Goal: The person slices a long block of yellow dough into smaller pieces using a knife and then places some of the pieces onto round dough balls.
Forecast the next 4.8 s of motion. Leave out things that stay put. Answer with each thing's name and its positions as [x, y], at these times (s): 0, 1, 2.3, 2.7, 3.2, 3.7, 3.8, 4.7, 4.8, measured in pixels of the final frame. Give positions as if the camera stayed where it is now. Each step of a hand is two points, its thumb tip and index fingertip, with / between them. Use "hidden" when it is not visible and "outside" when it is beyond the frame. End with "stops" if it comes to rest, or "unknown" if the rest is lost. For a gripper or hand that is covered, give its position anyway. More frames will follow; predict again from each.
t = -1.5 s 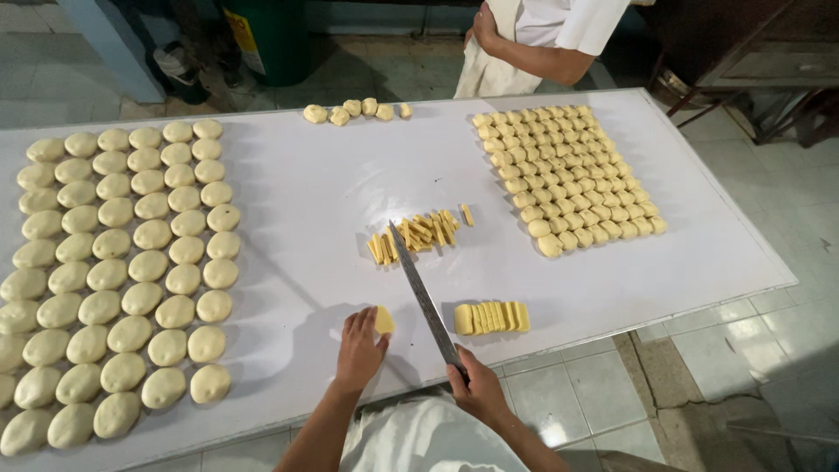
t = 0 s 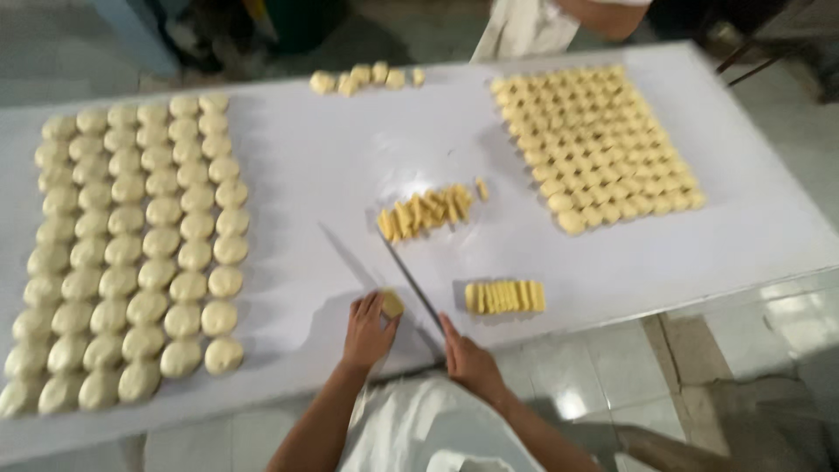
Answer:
long kitchen knife: [422, 299] [396, 316] [392, 316] [390, 317] [399, 322] [420, 309] [418, 310] [391, 316] [390, 316]
left hand: [396, 318]/[381, 294] [393, 327]/[380, 304] [390, 327]/[376, 305] [390, 326]/[375, 305] [377, 317]/[375, 316] [373, 308]/[369, 314] [364, 301]/[365, 304] [377, 312]/[368, 311] [377, 312]/[369, 311]
right hand: [446, 346]/[445, 313] [438, 375]/[427, 334] [437, 373]/[425, 334] [433, 376]/[423, 333] [436, 368]/[427, 332] [444, 356]/[441, 320] [444, 359]/[439, 323] [431, 366]/[419, 331] [432, 366]/[419, 331]

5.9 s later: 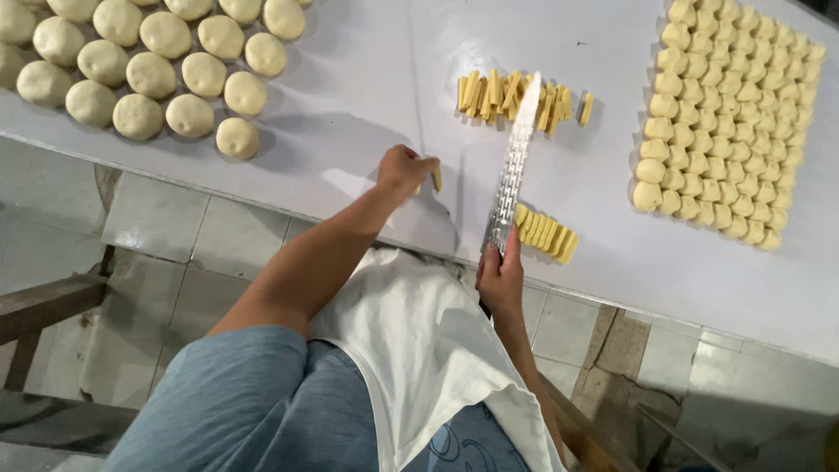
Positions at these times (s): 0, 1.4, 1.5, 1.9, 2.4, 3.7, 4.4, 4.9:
long kitchen knife: [509, 187] [588, 260] [588, 252] [558, 239] [467, 209] [442, 194] [445, 194] [436, 201]
yellow dough slice: [430, 178] [570, 55] [572, 66] stops
yellow dough slice: [565, 204] [565, 204] [565, 204] [536, 229] [462, 192] stops
left hand: [432, 162]/[420, 165] [558, 37]/[543, 33] [543, 123]/[538, 104] [492, 243]/[511, 198] [436, 213]/[439, 170] [432, 204]/[431, 172] [427, 206]/[423, 166] [423, 204]/[422, 174]
right hand: [487, 248]/[508, 221] [557, 301]/[579, 288] [556, 296]/[582, 282] [534, 288]/[558, 267] [469, 266]/[483, 232] [436, 269]/[456, 227] [447, 264]/[460, 227] [442, 268]/[452, 228]

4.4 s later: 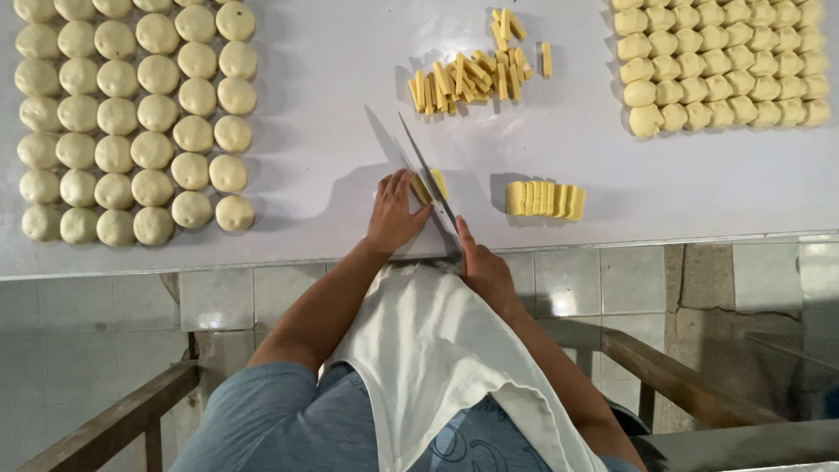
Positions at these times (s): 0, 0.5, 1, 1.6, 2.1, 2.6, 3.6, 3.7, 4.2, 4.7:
long kitchen knife: [438, 191] [432, 201] [432, 204] [451, 211] [461, 201] [453, 196] [509, 186] [543, 176] [596, 183] [583, 206]
yellow dough slice: [429, 186] [432, 188] [432, 191] [428, 192] [442, 185] [443, 181] [418, 189] [419, 184] [432, 116] [433, 43]
left hand: [426, 208]/[409, 172] [422, 207]/[411, 179] [424, 201]/[409, 198] [435, 184]/[440, 178] [438, 185]/[425, 190] [439, 184]/[428, 192] [417, 180]/[409, 176] [428, 182]/[406, 181] [433, 105]/[426, 99] [455, 130]/[451, 133]
right hand: [462, 257]/[463, 218] [458, 262]/[455, 222] [459, 260]/[460, 224] [470, 264]/[475, 228] [477, 256]/[484, 221] [473, 258]/[478, 220] [508, 244]/[521, 206] [535, 234]/[551, 197] [581, 238]/[598, 206] [576, 253]/[590, 222]

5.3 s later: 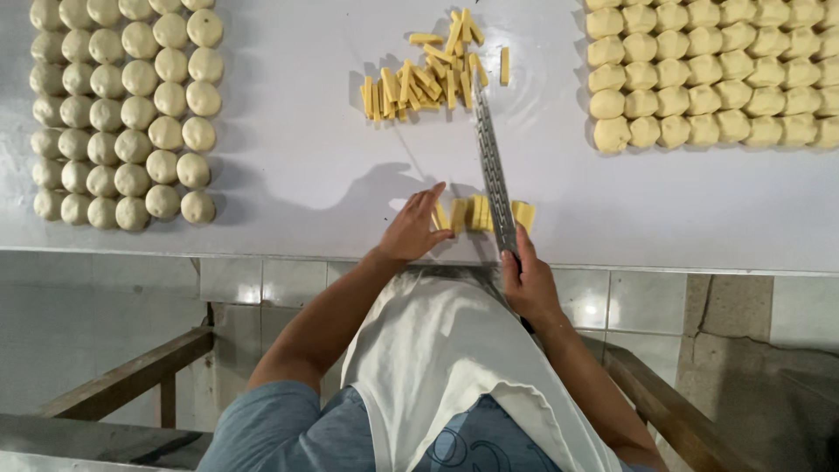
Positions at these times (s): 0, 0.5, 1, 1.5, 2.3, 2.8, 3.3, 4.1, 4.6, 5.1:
long kitchen knife: [499, 206] [412, 210] [391, 196] [398, 195] [389, 195] [387, 194] [390, 206] [402, 209] [401, 194] [400, 196]
yellow dough slice: [440, 216] [348, 206] [334, 189] [332, 182] [335, 186] [329, 183] [337, 191] [320, 184] [355, 182] [359, 181]
left hand: [449, 236]/[440, 184] [387, 224]/[364, 176] [386, 206]/[374, 173] [390, 205]/[375, 165] [383, 201]/[371, 172] [379, 199]/[365, 169] [374, 181]/[381, 176] [371, 170]/[378, 165] [387, 177]/[376, 178] [389, 181]/[377, 180]
right hand: [505, 255]/[518, 222] [439, 263]/[438, 227] [416, 256]/[415, 220] [430, 261]/[424, 219] [419, 258]/[416, 219] [417, 262]/[413, 217] [416, 260]/[416, 224] [420, 257]/[422, 219] [425, 250]/[426, 216] [426, 257]/[427, 221]

